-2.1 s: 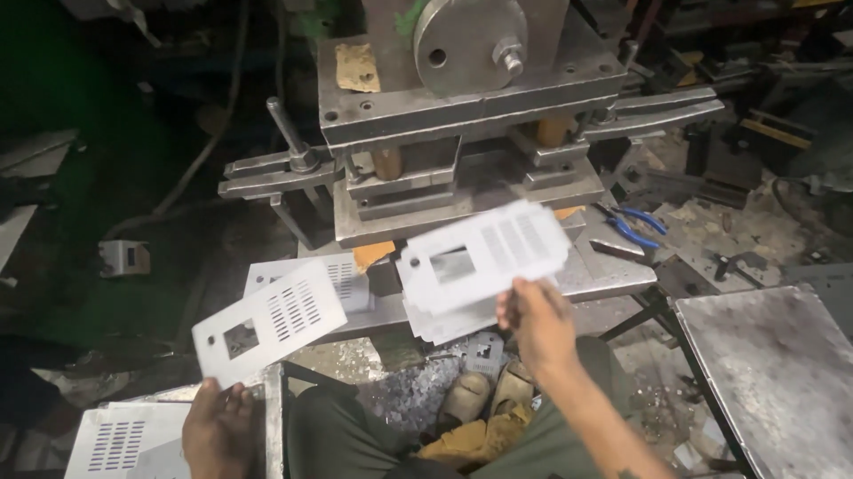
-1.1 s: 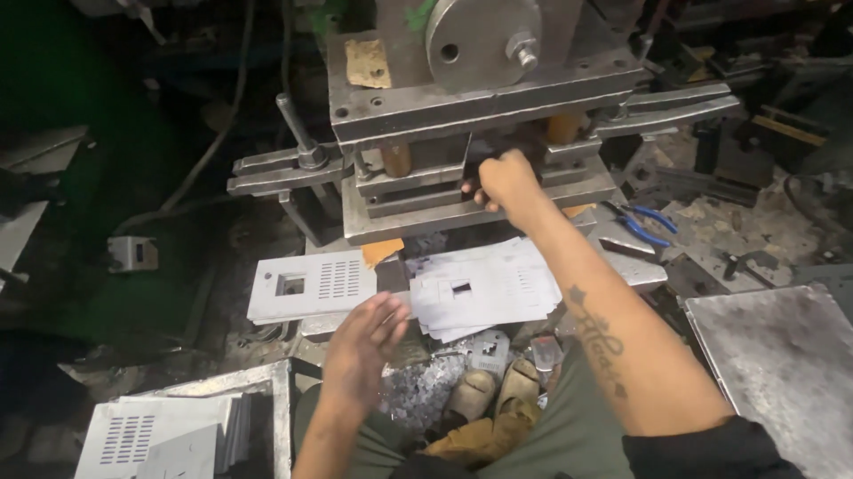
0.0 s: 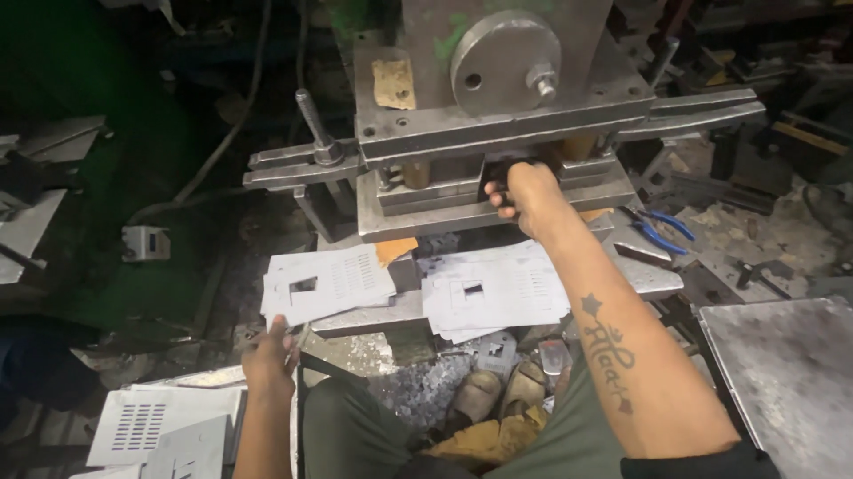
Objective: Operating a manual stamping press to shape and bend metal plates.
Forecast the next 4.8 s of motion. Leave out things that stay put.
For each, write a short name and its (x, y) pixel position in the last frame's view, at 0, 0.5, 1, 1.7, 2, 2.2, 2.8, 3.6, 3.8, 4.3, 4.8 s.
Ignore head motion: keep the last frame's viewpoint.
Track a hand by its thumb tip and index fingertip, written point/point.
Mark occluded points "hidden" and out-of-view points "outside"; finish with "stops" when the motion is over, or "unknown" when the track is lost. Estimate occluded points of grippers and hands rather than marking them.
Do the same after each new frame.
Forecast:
slotted metal plate: (504, 166) (502, 193) (501, 291) stops
slotted metal plate: (327, 283) (317, 308) (286, 306) (251, 337) (464, 308) (526, 227) (506, 160) (513, 164) (511, 162) (507, 166) (508, 224)
slotted metal plate: hidden hidden (342, 302) (342, 302) (342, 302) (342, 302) (342, 302) (342, 302) (342, 302) (332, 306) (308, 327)
left hand: (276, 319)/(280, 329) (262, 359)/(262, 354) (225, 369)/(237, 362) (162, 393)/(175, 396) (340, 306)/(359, 293) (423, 259)/(435, 258) (430, 279)/(428, 261) (298, 392)/(307, 386) (262, 381)/(272, 375) (270, 365)/(278, 364) (245, 378)/(254, 376)
right hand: (515, 182)/(492, 175) (525, 198)/(525, 198) (535, 333)/(519, 350) (523, 353)/(505, 368) (510, 336)/(494, 338) (507, 277)/(491, 268) (501, 175)/(490, 169) (525, 184)/(512, 172) (520, 181)/(505, 173) (523, 183)/(507, 171) (544, 255)/(540, 254)

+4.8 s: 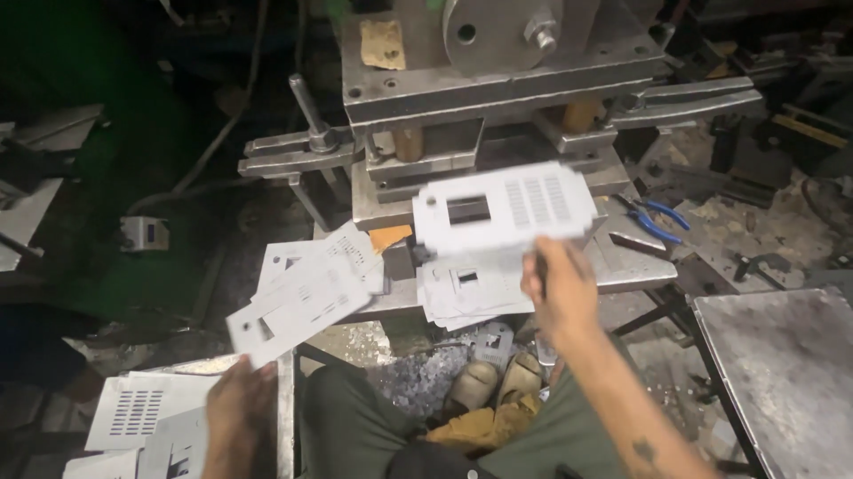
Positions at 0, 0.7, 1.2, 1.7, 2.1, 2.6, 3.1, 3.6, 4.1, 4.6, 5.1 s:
slotted metal plate: (504, 209) (495, 277) (495, 277) (495, 277) (495, 277) (495, 277) (495, 277) hidden hidden hidden hidden
slotted metal plate: (299, 309) (329, 304) (508, 219) (522, 137) (519, 139) (525, 133) (516, 134) (514, 274) stops
slotted metal plate: hidden hidden (322, 283) (322, 283) (322, 283) (321, 279) (291, 314) (414, 261) (528, 156) (502, 144) (519, 136)
left hand: (241, 363)/(250, 361) (245, 347)/(264, 342) (405, 238)/(421, 232) (388, 313)/(406, 306) (286, 381)/(292, 378) (275, 336)/(284, 335) (236, 381)/(243, 380) (321, 310)/(331, 305) (416, 218)/(436, 215) (283, 260)/(288, 256) (266, 287)/(267, 296)
right hand: (540, 241)/(536, 240) (509, 300)/(491, 313) (518, 271)/(502, 259) (507, 166)/(496, 161) (519, 165)/(507, 156) (522, 168)/(511, 161) (515, 150)/(505, 147) (529, 326)/(519, 343) (507, 187)/(487, 190) (511, 165)/(503, 157) (512, 166)/(498, 161)

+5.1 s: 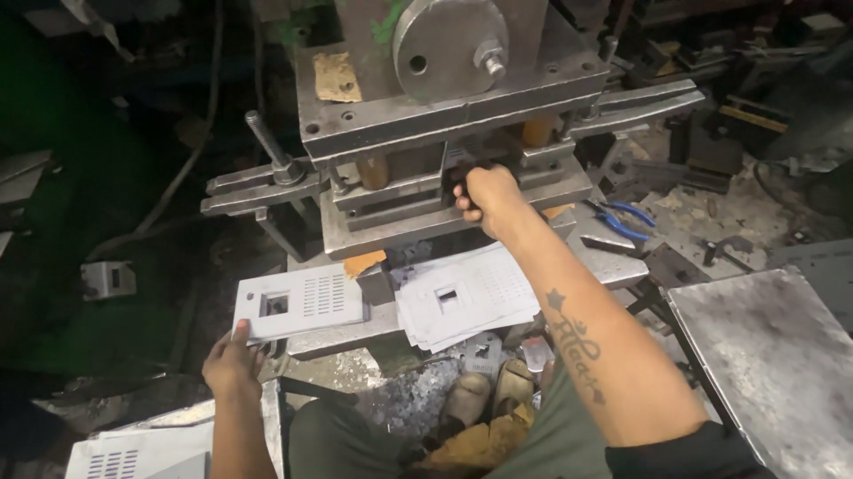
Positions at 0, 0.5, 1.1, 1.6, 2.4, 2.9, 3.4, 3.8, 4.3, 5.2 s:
slotted metal plate: (468, 160) (461, 168) (484, 242) (469, 292) stops
slotted metal plate: (300, 299) (291, 306) (243, 352) (294, 328) (391, 297) (480, 155) (469, 160) (472, 159) (471, 159) (473, 211)
slotted metal plate: hidden hidden hidden hidden (272, 339) (272, 339) (272, 339) (272, 339) (269, 343) (236, 344)
left hand: (238, 324)/(240, 333) (225, 345)/(236, 351) (167, 405)/(181, 406) (223, 384)/(240, 381) (316, 347)/(335, 347) (384, 244)/(405, 228) (290, 325)/(307, 313) (174, 385)/(181, 380) (224, 414)/(211, 401) (169, 413)/(186, 400)
right hand: (473, 182)/(459, 177) (476, 179)/(463, 172) (519, 273)/(509, 267) (493, 322)/(473, 340) (498, 331)/(480, 325) (461, 172)/(450, 175) (470, 182)/(453, 181) (476, 185)/(463, 180) (472, 183)/(461, 182) (503, 233)/(498, 227)

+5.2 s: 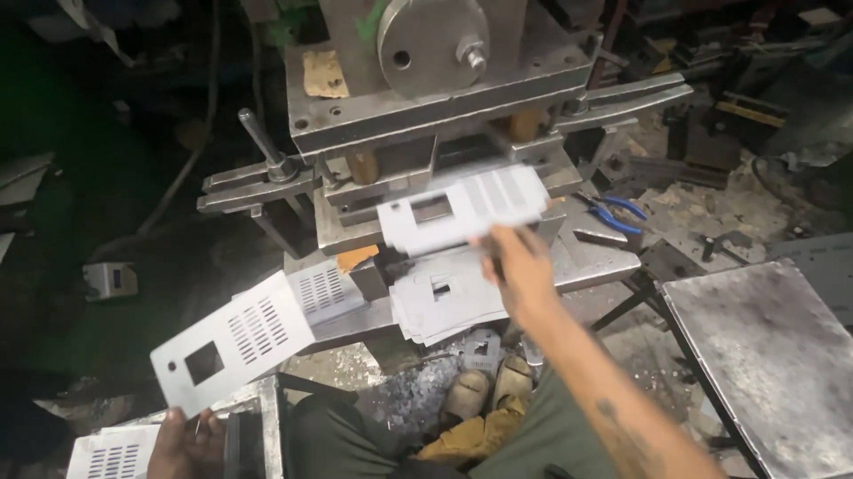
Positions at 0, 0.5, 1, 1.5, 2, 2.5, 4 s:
slotted metal plate: (462, 209) (460, 290) (460, 290) (460, 290) (460, 290) (460, 290) hidden
slotted metal plate: (233, 345) (459, 220) (457, 158) (460, 157) (453, 160) (447, 166) (456, 288)
slotted metal plate: (317, 289) (317, 289) (317, 289) (317, 289) (290, 308) (283, 327) (456, 160)
left hand: (171, 414)/(188, 402) (375, 250)/(387, 253) (367, 265)/(387, 256) (260, 328)/(268, 321) (235, 348)/(246, 362) (229, 385)/(251, 388) (367, 279)/(385, 266)
right hand: (493, 230)/(489, 225) (487, 277)/(478, 281) (456, 178)/(446, 177) (463, 179)/(451, 171) (455, 178)/(443, 175) (460, 178)/(446, 170) (458, 175)/(453, 171)

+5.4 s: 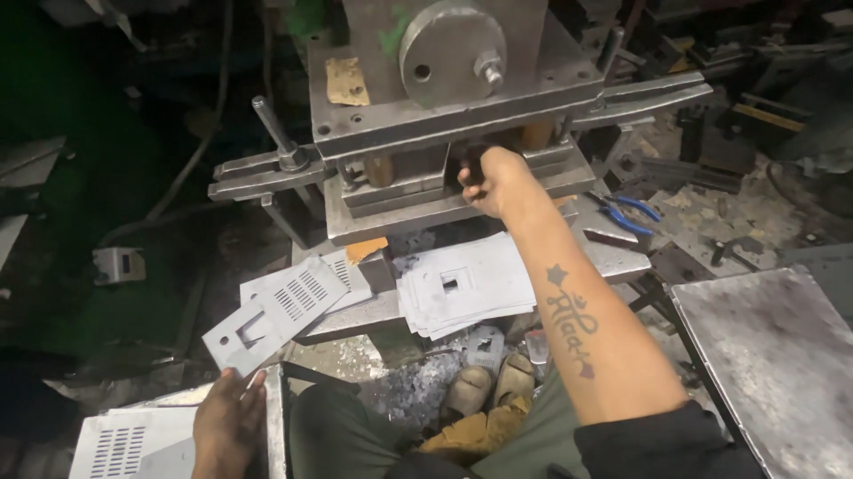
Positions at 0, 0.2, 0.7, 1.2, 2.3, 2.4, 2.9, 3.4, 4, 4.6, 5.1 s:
slotted metal plate: (469, 157) (457, 189) (476, 284) (476, 284) (476, 284) (476, 284) (476, 284) hidden hidden hidden hidden
slotted metal plate: (275, 315) (244, 323) (442, 235) (484, 148) (474, 151) (474, 151) (475, 155) (479, 281) stops
slotted metal plate: hidden (293, 299) (293, 299) (293, 299) (297, 295) (292, 295) (271, 313) (364, 274) (488, 146) (479, 154) (474, 156)
left hand: (234, 381)/(234, 375) (187, 389)/(201, 386) (348, 263)/(359, 267) (377, 247)/(397, 241) (240, 343)/(253, 353) (243, 349)/(260, 356) (220, 379)/(229, 376) (278, 320)/(289, 310) (382, 246)/(396, 237) (285, 302)/(293, 295) (254, 332)/(232, 343)
right hand: (476, 160)/(468, 151) (490, 189)/(489, 190) (517, 291)/(507, 312) (470, 174)/(460, 182) (477, 171)/(460, 173) (474, 168)/(461, 172) (483, 169)/(471, 164) (518, 303)/(509, 315) (483, 190)/(464, 192) (483, 179)/(466, 170) (479, 175)/(464, 173)

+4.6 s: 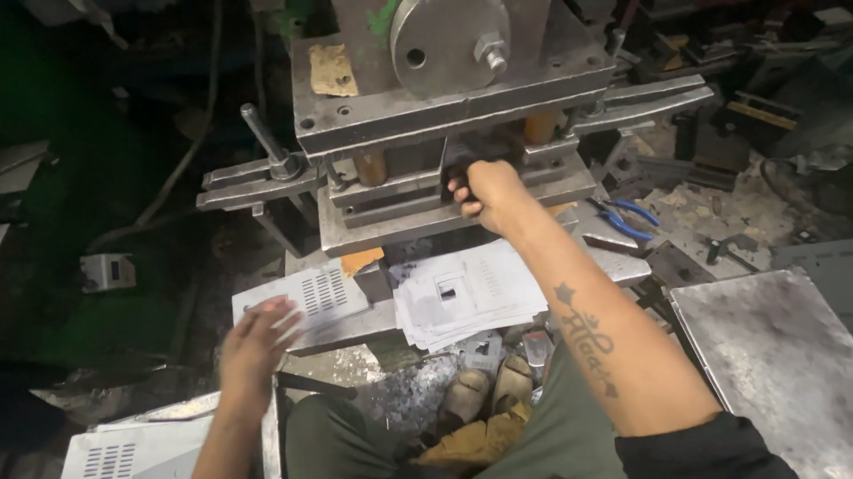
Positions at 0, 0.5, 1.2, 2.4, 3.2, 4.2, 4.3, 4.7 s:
slotted metal plate: (468, 157) (463, 159) (466, 155) (465, 285) stops
slotted metal plate: (304, 298) (288, 307) (257, 323) (502, 174) (468, 153) (466, 153) stops
slotted metal plate: hidden hidden (290, 305) (290, 305) (290, 305) (290, 305) (284, 301) (231, 327)
left hand: (275, 309)/(283, 302) (245, 340)/(223, 351) (209, 390)/(218, 388) (344, 270)/(362, 261) (314, 319)/(328, 308) (250, 321)/(224, 349) (253, 331)/(262, 359) (244, 360)/(262, 368)
right hand: (473, 183)/(455, 174) (469, 178)/(453, 176) (471, 171)/(464, 169) (490, 199)/(471, 199) (471, 175)/(462, 176) (477, 174)/(461, 171) (475, 171)/(460, 171) (471, 167)/(454, 159)

